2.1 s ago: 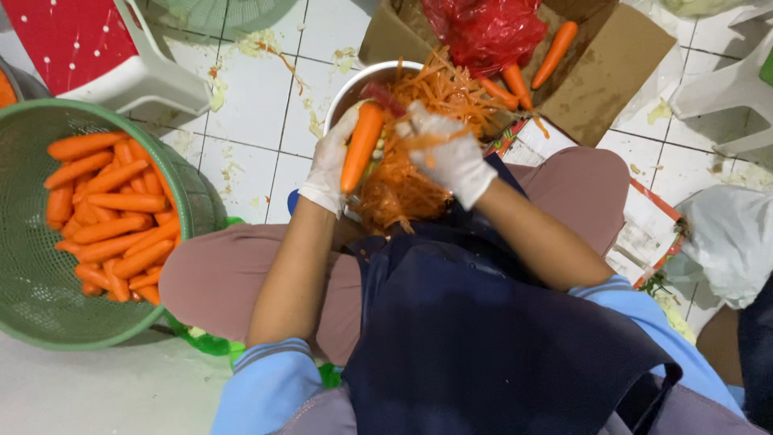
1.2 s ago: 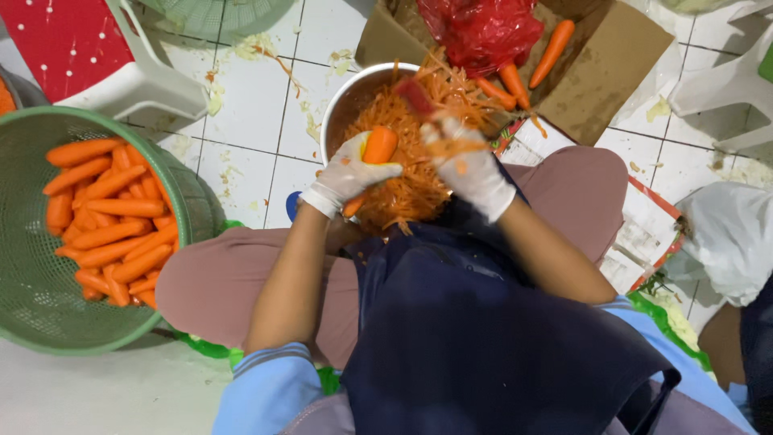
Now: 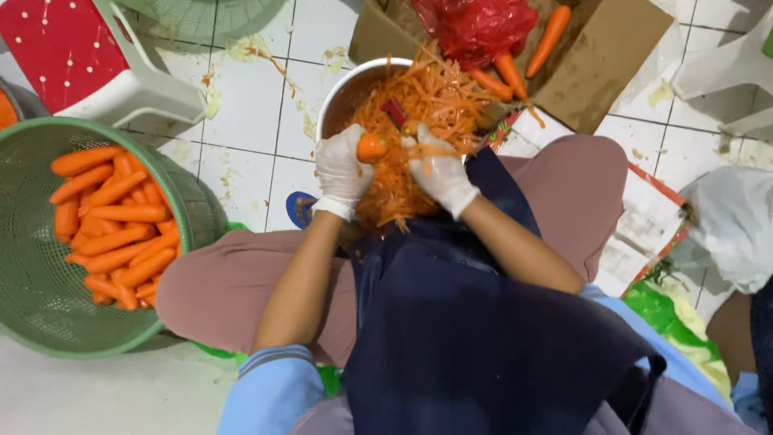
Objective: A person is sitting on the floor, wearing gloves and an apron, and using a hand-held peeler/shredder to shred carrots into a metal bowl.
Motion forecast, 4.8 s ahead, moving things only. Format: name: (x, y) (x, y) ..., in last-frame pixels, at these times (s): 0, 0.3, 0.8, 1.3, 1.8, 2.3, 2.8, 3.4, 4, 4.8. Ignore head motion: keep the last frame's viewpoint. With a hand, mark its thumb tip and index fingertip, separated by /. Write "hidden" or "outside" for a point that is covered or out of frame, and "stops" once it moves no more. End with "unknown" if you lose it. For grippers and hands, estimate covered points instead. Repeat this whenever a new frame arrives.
red hand-held peeler: (396, 116) (406, 124) (384, 135) (402, 144) (406, 119) (393, 131) (421, 127) (415, 121) (413, 136) (401, 138)
left hand: (367, 163)/(366, 158) (364, 161)/(363, 154) (350, 149)/(354, 154) (369, 143)/(354, 143) (389, 164)/(368, 144) (417, 167)/(394, 148) (313, 133)/(352, 121) (386, 181)/(374, 171) (366, 176)/(357, 170) (361, 171)/(352, 164)
right hand: (397, 149)/(405, 136) (406, 152)/(416, 136) (404, 161)/(409, 148) (406, 172)/(413, 156) (405, 152)/(416, 137) (400, 162)/(412, 143) (389, 179)/(398, 155) (421, 153)/(429, 138) (412, 155)/(425, 145) (405, 156)/(417, 148)

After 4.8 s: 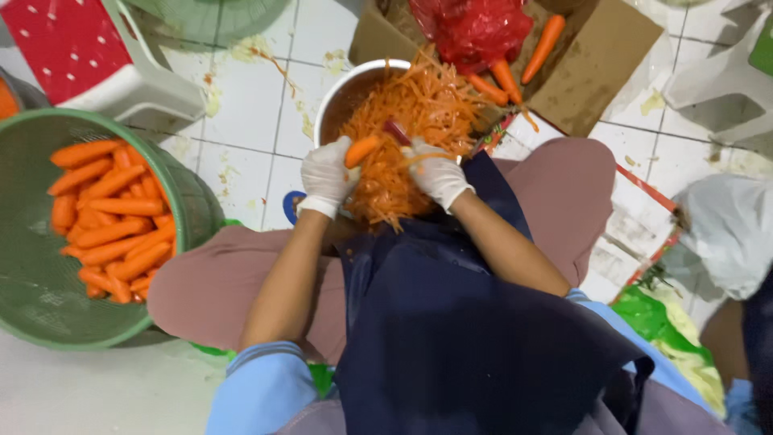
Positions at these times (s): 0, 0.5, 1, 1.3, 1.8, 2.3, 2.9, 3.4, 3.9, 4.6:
peeled orange carrot: (359, 153) (353, 152) (339, 141) (189, 162) hidden hidden hidden hidden hidden hidden
red hand-held peeler: (397, 133) (384, 126) (404, 165) (422, 137) (500, 73) (517, 91) (459, 77) (409, 136) (405, 154) (378, 182)
large thick orange carrot: (506, 80) (506, 80) (506, 80) (506, 80) (506, 80) (511, 92) (466, 105) (360, 155) (332, 141) (336, 139)
left hand: (358, 165)/(349, 158) (365, 168)/(353, 161) (365, 154)/(355, 152) (188, 152)/(169, 164) (148, 205)/(146, 216) (190, 209)/(160, 203) (281, 174)/(255, 148) (359, 123)/(319, 103) (291, 99)/(309, 108) (315, 95)/(332, 107)
right hand: (402, 150)/(414, 143) (397, 156)/(399, 145) (408, 176)/(416, 171) (436, 167)/(432, 151) (510, 92)/(513, 88) (499, 80)/(521, 61) (471, 110)/(470, 105) (402, 181)/(408, 161) (401, 192)/(411, 163) (400, 206)/(400, 181)

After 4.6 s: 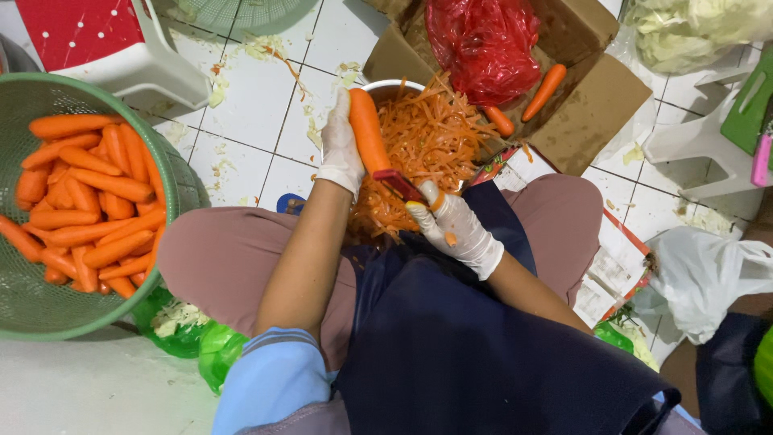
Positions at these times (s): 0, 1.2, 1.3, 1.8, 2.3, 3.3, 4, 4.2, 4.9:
red hand-held peeler: (400, 187) (385, 188) (399, 141) (380, 165) (375, 184) (367, 196) (398, 134) (409, 115) (363, 196)
large thick orange carrot: (370, 139) (370, 155) (375, 166) (367, 157) (370, 158) (365, 159) (368, 172) (369, 170) (365, 159)
left hand: (354, 95)/(363, 109) (358, 120)/(374, 129) (365, 121)/(383, 133) (359, 118)/(380, 130) (366, 121)/(384, 131) (355, 125)/(379, 133) (374, 130)/(390, 139) (373, 127)/(390, 136) (364, 115)/(382, 128)
right hand: (418, 213)/(422, 190) (398, 209)/(406, 202) (407, 177)/(415, 169) (399, 197)/(412, 199) (394, 205)/(405, 199) (385, 211)/(396, 205) (403, 169)/(416, 165) (416, 152)/(427, 152) (384, 211)/(396, 209)

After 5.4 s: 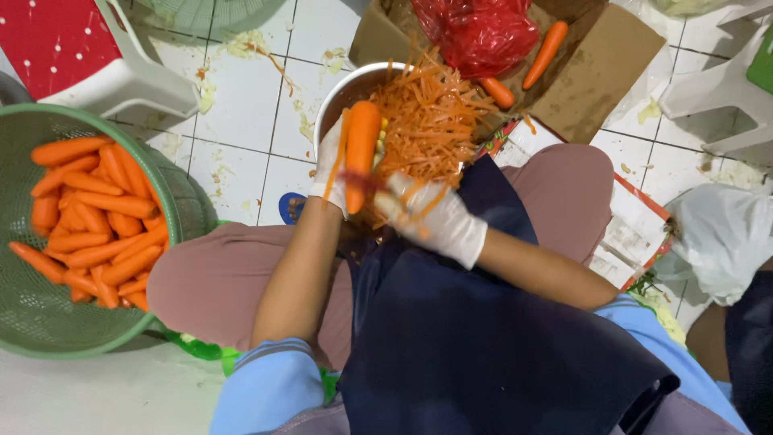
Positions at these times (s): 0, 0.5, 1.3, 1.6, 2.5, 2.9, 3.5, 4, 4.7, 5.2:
red hand-held peeler: (361, 184) (366, 157) (369, 155) (394, 118) (407, 115) (419, 119) (400, 143) stops
large thick orange carrot: (360, 155) (358, 157) (361, 162) (362, 152) (375, 172) (383, 158) (371, 157) (372, 154) (373, 155) (365, 159)
left hand: (345, 124)/(364, 132) (350, 119)/(369, 123) (345, 126)/(371, 133) (342, 116)/(372, 122) (392, 153)/(396, 127) (406, 185)/(401, 148) (380, 168)/(383, 149) (371, 167)/(377, 151) (368, 168)/(371, 148) (363, 172)/(369, 153)
right hand: (375, 197)/(391, 188) (386, 183)/(403, 177) (385, 185)/(398, 175) (414, 160)/(421, 161) (430, 139)/(443, 137) (429, 154)/(428, 141) (407, 169)/(419, 163) (411, 167)/(423, 155) (399, 165)/(417, 153) (409, 172)/(422, 163)

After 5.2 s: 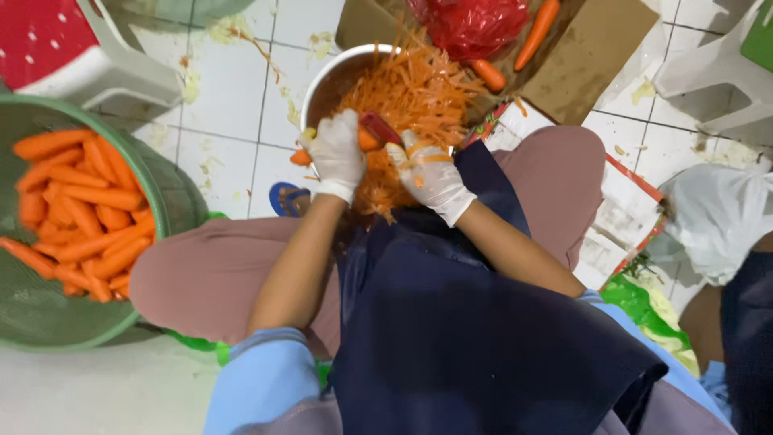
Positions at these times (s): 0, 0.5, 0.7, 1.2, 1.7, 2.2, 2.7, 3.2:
red hand-held peeler: (380, 129) (402, 114) (399, 114) (401, 119) (435, 101) (412, 104) (421, 99) (410, 95)
large thick orange carrot: (348, 145) (349, 141) (362, 143) (333, 121) (379, 168) (373, 147) (360, 124) (374, 147)
left hand: (347, 159)/(351, 138) (349, 157)/(350, 137) (364, 148)/(361, 132) (369, 121)/(344, 112) (382, 183)/(394, 154) (373, 171)/(369, 150) (379, 160)/(365, 146) (387, 188)/(378, 139)
right hand: (392, 157)/(406, 147) (404, 146)/(417, 138) (398, 142)/(410, 130) (388, 145)/(397, 151) (407, 142)/(416, 137) (413, 134)/(426, 128) (399, 132)/(425, 124) (411, 131)/(425, 116)

